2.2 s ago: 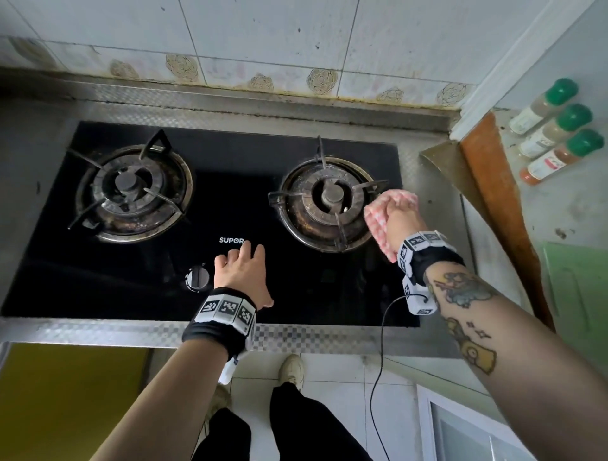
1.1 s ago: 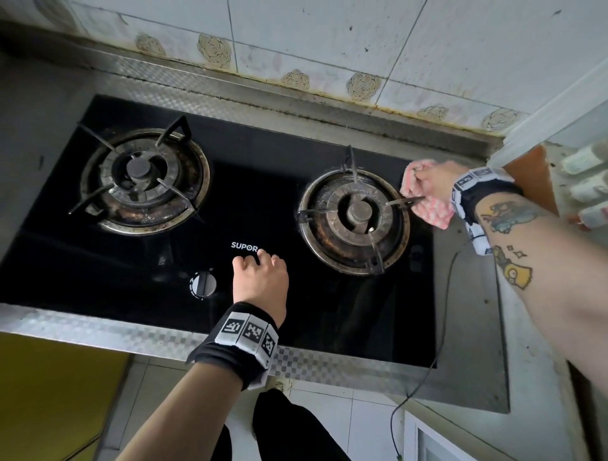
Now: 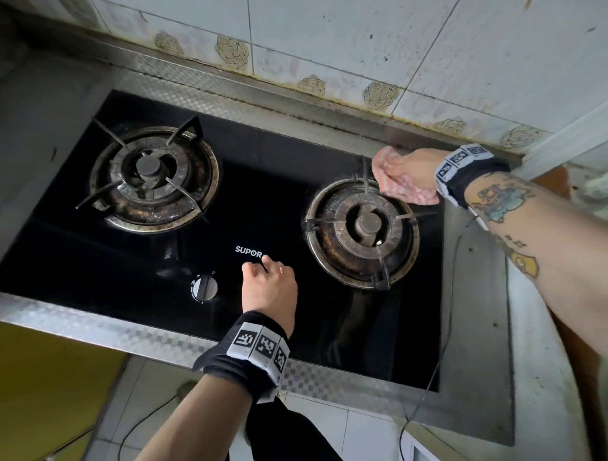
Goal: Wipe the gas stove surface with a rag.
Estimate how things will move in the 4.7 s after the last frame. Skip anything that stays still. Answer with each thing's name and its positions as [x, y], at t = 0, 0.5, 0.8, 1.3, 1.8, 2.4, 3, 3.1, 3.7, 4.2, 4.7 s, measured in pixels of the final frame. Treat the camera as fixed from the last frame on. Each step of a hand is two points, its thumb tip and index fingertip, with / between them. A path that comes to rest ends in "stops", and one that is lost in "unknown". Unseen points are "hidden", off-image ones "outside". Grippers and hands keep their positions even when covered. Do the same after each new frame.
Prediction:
pink checkered rag: hidden hidden hidden [262, 183] [215, 222] [223, 146] [227, 134] [224, 129] [114, 114] [125, 110] [71, 141]

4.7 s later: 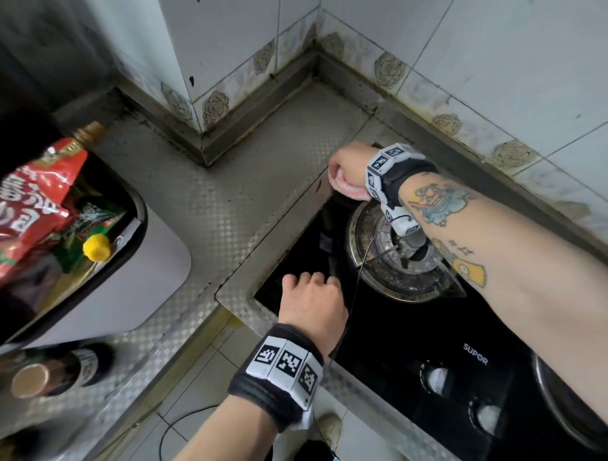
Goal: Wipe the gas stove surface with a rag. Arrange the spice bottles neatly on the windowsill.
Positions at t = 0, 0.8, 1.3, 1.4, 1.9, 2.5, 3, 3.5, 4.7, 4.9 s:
pink checkered rag: [346, 183] [295, 264] [295, 358] [313, 342] [296, 276] [368, 339] [466, 444] outside outside outside
left hand: [339, 296]/[329, 289] [276, 291]/[277, 290] [267, 307]/[271, 315] [268, 307]/[278, 310] [272, 301]/[278, 293] [358, 351]/[358, 336] [413, 411]/[412, 375] [417, 407]/[411, 371] [510, 435]/[492, 430] outside
right hand: [344, 176]/[335, 175] [294, 262]/[291, 260] [317, 338]/[322, 330] [328, 339]/[316, 332] [285, 305]/[274, 281] [369, 382]/[364, 346] outside outside outside outside

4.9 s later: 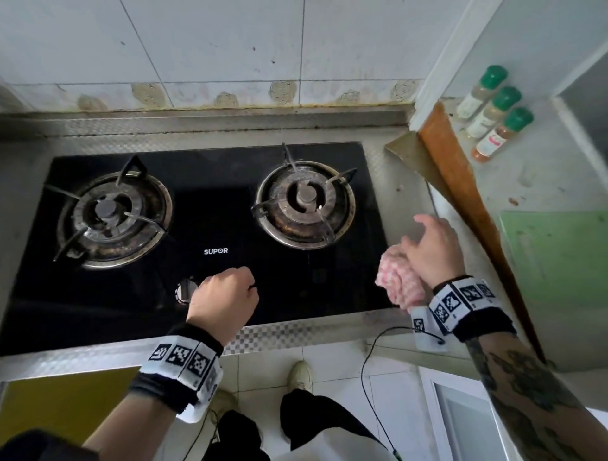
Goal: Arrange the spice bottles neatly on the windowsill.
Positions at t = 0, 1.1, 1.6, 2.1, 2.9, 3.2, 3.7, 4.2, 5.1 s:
green-capped bottle of red spice: [502, 134] [500, 133] [503, 133] [537, 92] [504, 81] stops
green-capped bottle of beige spice: [492, 114] [492, 114] [492, 114] [492, 114] [492, 114] [492, 114] [519, 98] [518, 86] [522, 80]
green-capped bottle of pale spice: [480, 93] [480, 93] [480, 93] [480, 93] [480, 93] [480, 93] [480, 93] [480, 93] [474, 80]
left hand: [250, 285]/[248, 290] [343, 295]/[345, 268] [343, 295]/[345, 268] [335, 307]/[339, 281] [328, 310]/[338, 283] [329, 315]/[338, 286] [328, 309]/[337, 287] [330, 304]/[341, 286] [329, 310]/[338, 289]
right hand: [407, 238]/[416, 219] [476, 133]/[528, 115] [491, 133]/[531, 119] [526, 98]/[564, 76] [515, 92]/[527, 75] [531, 120]/[530, 103] [504, 104]/[517, 99] [504, 94]/[515, 87] [454, 91]/[474, 88]

